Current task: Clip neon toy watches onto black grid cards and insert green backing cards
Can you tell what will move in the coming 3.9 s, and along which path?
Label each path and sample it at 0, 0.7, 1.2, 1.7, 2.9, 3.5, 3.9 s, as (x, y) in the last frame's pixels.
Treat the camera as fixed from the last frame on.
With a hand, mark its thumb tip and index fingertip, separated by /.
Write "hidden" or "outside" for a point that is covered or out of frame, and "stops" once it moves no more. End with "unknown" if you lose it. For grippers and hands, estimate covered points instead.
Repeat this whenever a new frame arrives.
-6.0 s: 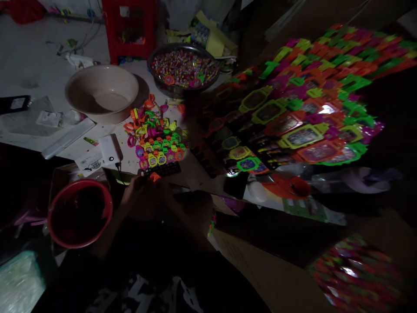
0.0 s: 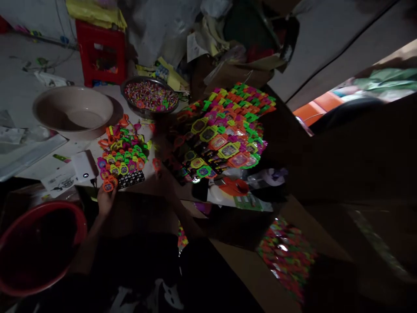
orange toy watch: (157, 165) (128, 185) (124, 186) (118, 183) stops
magenta toy watch: hidden hidden hidden hidden (154, 161) (127, 180) hidden
left hand: (115, 187)/(113, 184) (116, 192)/(114, 187) (117, 195)/(115, 188) (121, 193)/(115, 185) (120, 187)/(115, 182) (116, 196)/(104, 191) (122, 194)/(117, 189)
right hand: (157, 175)/(155, 173) (119, 192)/(121, 191) (119, 192)/(118, 187) (130, 186)/(129, 183) (144, 172)/(144, 171) (123, 187)/(121, 183) unknown

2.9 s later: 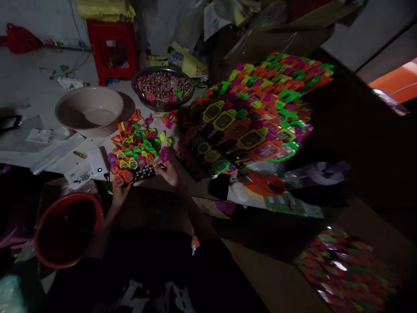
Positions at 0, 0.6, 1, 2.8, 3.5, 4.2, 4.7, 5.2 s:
magenta toy watch: (164, 155) (139, 175) hidden hidden (132, 175) hidden hidden hidden
yellow toy watch: (170, 142) (170, 142) (170, 142) (170, 142) (170, 142) (169, 142) (173, 157) (143, 180)
left hand: (131, 182)/(127, 176) (127, 189)/(117, 185) (134, 188)/(129, 184) (134, 181)/(130, 175) (133, 180)/(130, 166) (132, 170)/(131, 158) stops
right hand: (154, 167)/(155, 165) (135, 181)/(133, 178) unknown

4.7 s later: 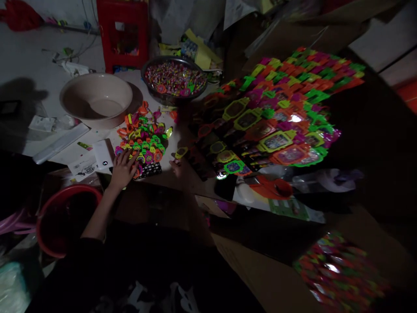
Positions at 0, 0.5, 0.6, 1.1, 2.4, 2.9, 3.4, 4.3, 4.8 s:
yellow toy watch: (181, 153) (148, 174) (148, 171) (145, 172) (144, 171) (144, 171) (144, 171) hidden hidden
yellow toy watch: (169, 132) (169, 132) (169, 132) (169, 132) (169, 132) (173, 138) (179, 147) (148, 165) (148, 167)
right hand: (167, 162)/(168, 162) (142, 177)/(141, 172) stops

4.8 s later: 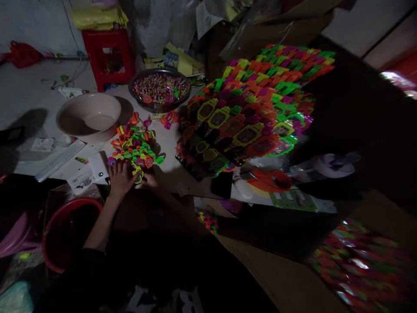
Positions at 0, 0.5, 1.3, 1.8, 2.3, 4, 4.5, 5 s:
green toy watch: (160, 160) (157, 162) (147, 185) (151, 177) (145, 176) stops
left hand: (138, 172)/(127, 161) (138, 177)/(131, 160) (154, 197)/(156, 195) (142, 190)/(137, 176) (140, 184)/(134, 170) (137, 185)/(133, 170) (137, 187)/(135, 170) (138, 183)/(136, 169)
right hand: (138, 180)/(135, 175) (158, 164)/(159, 161) (155, 195)/(153, 187) (150, 183)/(152, 182) (145, 181)/(145, 177) (143, 184)/(142, 178) (158, 144)/(152, 142) (159, 143)/(156, 141)

